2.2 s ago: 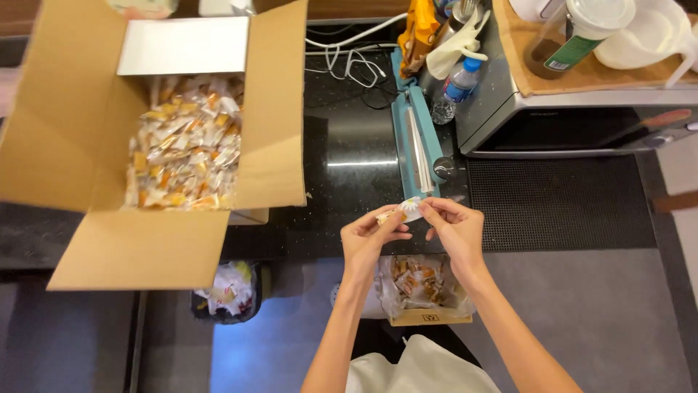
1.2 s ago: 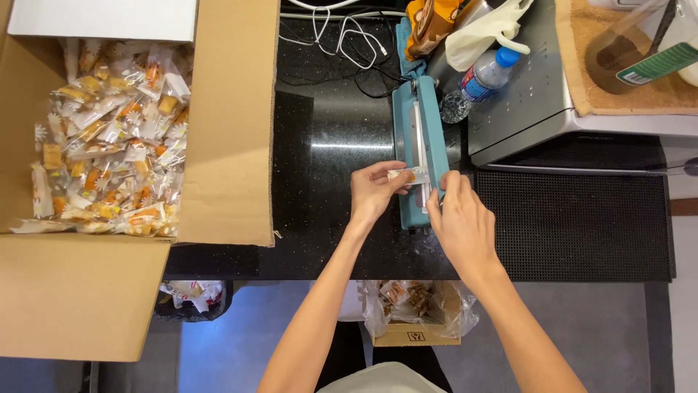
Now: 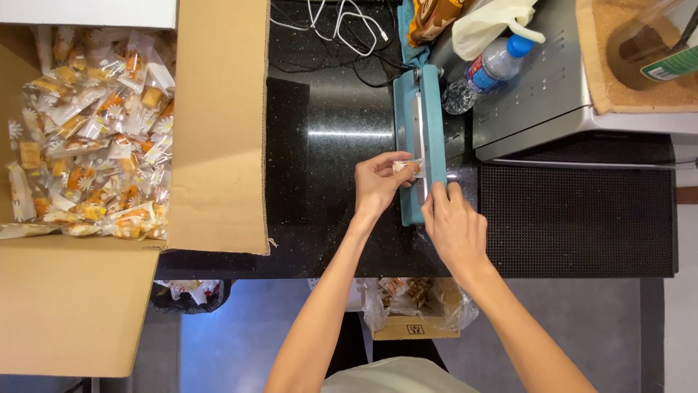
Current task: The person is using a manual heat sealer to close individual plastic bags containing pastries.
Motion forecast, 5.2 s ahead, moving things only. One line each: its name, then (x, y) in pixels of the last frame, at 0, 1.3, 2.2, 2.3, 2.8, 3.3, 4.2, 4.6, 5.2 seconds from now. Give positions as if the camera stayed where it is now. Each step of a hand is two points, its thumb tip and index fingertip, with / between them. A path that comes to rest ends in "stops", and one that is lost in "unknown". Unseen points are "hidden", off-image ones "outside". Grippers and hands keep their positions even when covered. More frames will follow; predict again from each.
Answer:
teal heat sealer with lever arm: (425, 142) (423, 139) (429, 159) stops
small pastry in plastic bag: (407, 166) (406, 169) (393, 243) (404, 275) (423, 311) hidden hidden hidden hidden
small pastry in plastic bag: hidden hidden hidden hidden hidden hidden (137, 164) (109, 160) (163, 235)
left hand: (419, 170)/(410, 155) (376, 160)/(379, 156) (377, 242)/(376, 237) (386, 275)/(383, 269) (398, 337)/(388, 322) (117, 293)/(118, 274) (142, 172)/(141, 172) (104, 139)/(98, 129) (158, 232)/(135, 214)
right hand: (432, 196)/(438, 201) (432, 197)/(436, 197) (444, 259)/(462, 238) (437, 293)/(432, 276) (435, 310)/(436, 302) (385, 311)/(371, 305) (141, 182)/(146, 167) (104, 151)/(113, 138) (172, 199)/(171, 196)

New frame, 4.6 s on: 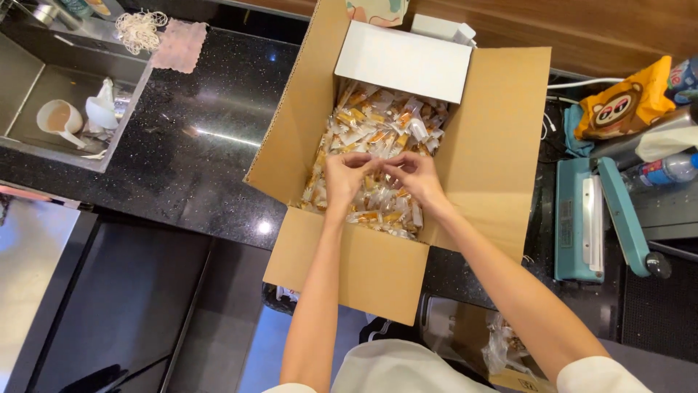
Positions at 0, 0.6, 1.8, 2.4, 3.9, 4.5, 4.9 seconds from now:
teal heat sealer with lever arm: (602, 221) (602, 221) (602, 221) (602, 221) (602, 221) (595, 219) (587, 215)
small pastry in plastic bag: (377, 175) (534, 230) outside outside outside (586, 236) (575, 230)
left hand: (386, 160)/(375, 153) (549, 227)/(527, 214) outside outside outside (589, 244)/(588, 226) (590, 237)/(585, 225)
right hand: (381, 168)/(384, 161) (548, 210)/(550, 208) outside outside outside (618, 258)/(640, 258) (608, 254)/(623, 260)

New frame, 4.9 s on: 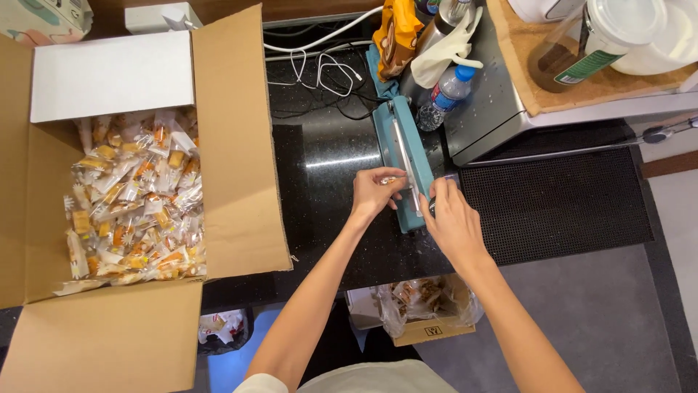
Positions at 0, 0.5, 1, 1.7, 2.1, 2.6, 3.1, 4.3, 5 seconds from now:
small pastry in plastic bag: (394, 181) (393, 183) (398, 187) (396, 187) (396, 187) (396, 187) (383, 188) (415, 204) (408, 200)
left hand: (408, 184)/(403, 172) (402, 185)/(403, 169) (407, 185)/(400, 172) (410, 184)/(401, 172) (410, 185)/(401, 171) (410, 185)/(399, 170) (391, 192)/(381, 176) (417, 197)/(410, 190) (401, 191)/(407, 190)
right hand: (421, 198)/(434, 199) (421, 199)/(432, 201) (422, 197)/(432, 199) (420, 201)/(428, 197) (419, 202)/(427, 200) (418, 201)/(427, 202) (416, 192)/(440, 181) (422, 187)/(428, 172) (409, 196)/(417, 183)

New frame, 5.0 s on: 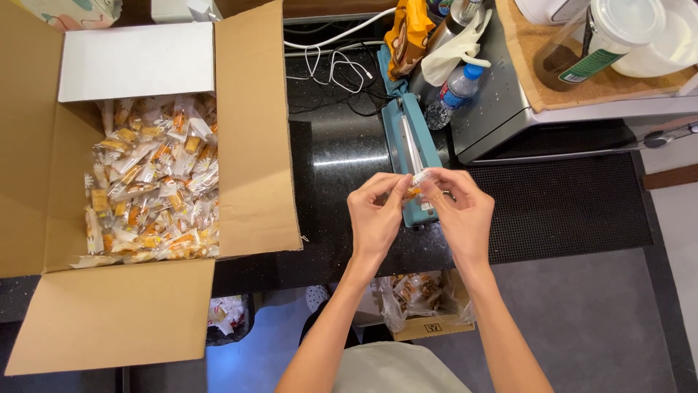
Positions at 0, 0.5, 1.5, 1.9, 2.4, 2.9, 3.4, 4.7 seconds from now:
small pastry in plastic bag: (417, 186) (419, 189) (421, 178) (407, 175) (405, 172) (399, 176) stops
left hand: (411, 177)/(416, 176) (414, 178)/(412, 172) (425, 183)/(425, 170) (417, 175)/(402, 147) (422, 174)/(406, 137) (409, 176)/(400, 156) (418, 179)/(414, 170) (411, 176)/(403, 166)
right hand: (418, 181)/(426, 170) (425, 180)/(428, 174) (433, 171)/(438, 163) (427, 170)/(434, 163) (426, 171)/(433, 162) (435, 188)/(441, 183) (429, 191)/(436, 188) (428, 191)/(425, 173)

